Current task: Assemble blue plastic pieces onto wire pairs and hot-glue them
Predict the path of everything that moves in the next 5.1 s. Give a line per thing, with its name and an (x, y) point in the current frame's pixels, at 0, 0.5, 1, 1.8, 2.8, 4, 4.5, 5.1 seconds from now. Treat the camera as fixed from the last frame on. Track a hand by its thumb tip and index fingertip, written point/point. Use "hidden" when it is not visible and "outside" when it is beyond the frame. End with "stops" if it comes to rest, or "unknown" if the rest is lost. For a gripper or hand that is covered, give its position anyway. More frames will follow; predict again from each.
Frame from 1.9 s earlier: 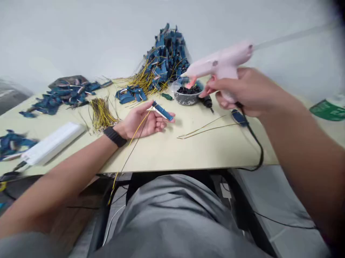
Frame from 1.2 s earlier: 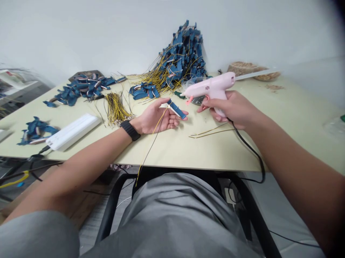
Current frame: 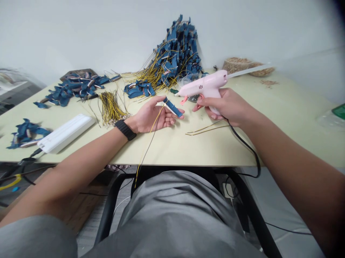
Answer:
right hand: (193, 104)/(196, 104) (190, 105)/(199, 103) (198, 103)/(200, 104) (192, 104)/(199, 102) (195, 103)/(194, 104) (181, 104)/(193, 105) (183, 105)/(190, 105) (185, 106)/(192, 106)

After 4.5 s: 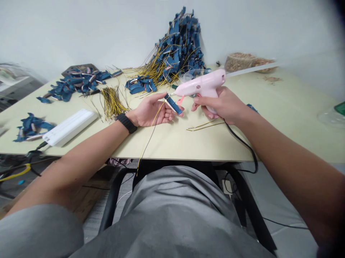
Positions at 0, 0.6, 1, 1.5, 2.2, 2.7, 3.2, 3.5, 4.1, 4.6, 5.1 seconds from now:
right hand: (185, 101)/(192, 101) (187, 102)/(193, 102) (186, 103)/(195, 103) (193, 102)/(195, 102) (191, 102)/(195, 102) (193, 102)/(195, 103) (190, 102)/(195, 102) (193, 103)/(195, 101) (186, 103)/(193, 102) stops

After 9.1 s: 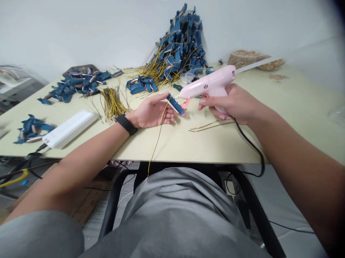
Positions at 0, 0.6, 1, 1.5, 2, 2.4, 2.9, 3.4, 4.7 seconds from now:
pink hot glue gun: (213, 83) (210, 87) (212, 87) (214, 86) (211, 90) (273, 53) (298, 92) (301, 93) (302, 95)
blue plastic piece with attached wires: (176, 105) (175, 104) (175, 104) (176, 105) (176, 104) (175, 104) (173, 103) (173, 103) (175, 97)
left hand: (169, 85)/(180, 109) (174, 91)/(180, 109) (171, 89)/(178, 108) (174, 87)/(179, 108) (173, 89)/(178, 109) (172, 90)/(183, 108) (168, 89)/(181, 108) (167, 91)/(182, 108) (167, 80)/(179, 106)
right hand: (190, 104)/(205, 102) (192, 107)/(201, 104) (194, 107)/(203, 106) (193, 106)/(204, 105) (200, 108)/(204, 112) (248, 70)/(247, 76) (284, 106)/(286, 106) (282, 110)/(292, 109) (170, 99)/(177, 99)

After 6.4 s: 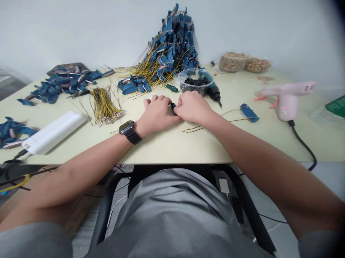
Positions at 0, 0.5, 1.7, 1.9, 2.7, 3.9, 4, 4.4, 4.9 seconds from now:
blue plastic piece with attached wires: (173, 108) (173, 113) (174, 114) stops
left hand: (181, 118)/(174, 109) (176, 124)/(172, 110) (176, 127)/(174, 111) (176, 127)/(174, 108) (108, 102)/(112, 102) unknown
right hand: (179, 112)/(178, 111) (181, 107)/(182, 107) (181, 107)/(180, 105) (181, 106)/(180, 104) (179, 104)/(180, 103) (177, 104)/(180, 104) (179, 104)/(180, 104) (181, 103)/(181, 104) (178, 102)/(180, 103)

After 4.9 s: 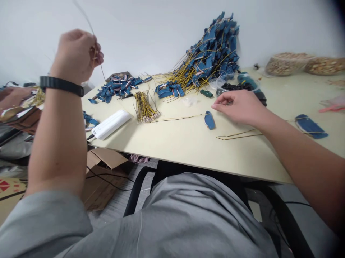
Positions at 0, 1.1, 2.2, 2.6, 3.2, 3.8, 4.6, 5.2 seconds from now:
thin yellow and black wire pair: (95, 47) (187, 107) (173, 129) (175, 138) (178, 140) (175, 141) stops
left hand: (115, 39)/(93, 44) (203, 100)/(197, 100) (202, 120)/(192, 126) (207, 123)/(196, 128) (210, 126)/(199, 131) (215, 134)/(212, 110) (212, 130)/(204, 124) (208, 123)/(204, 125)
right hand: (212, 107)/(214, 109) (198, 106)/(213, 104) (195, 118)/(205, 116) (212, 118)/(217, 118) (210, 125)/(217, 125) (209, 125)/(217, 125) (210, 127)/(217, 127) (211, 125)/(213, 127)

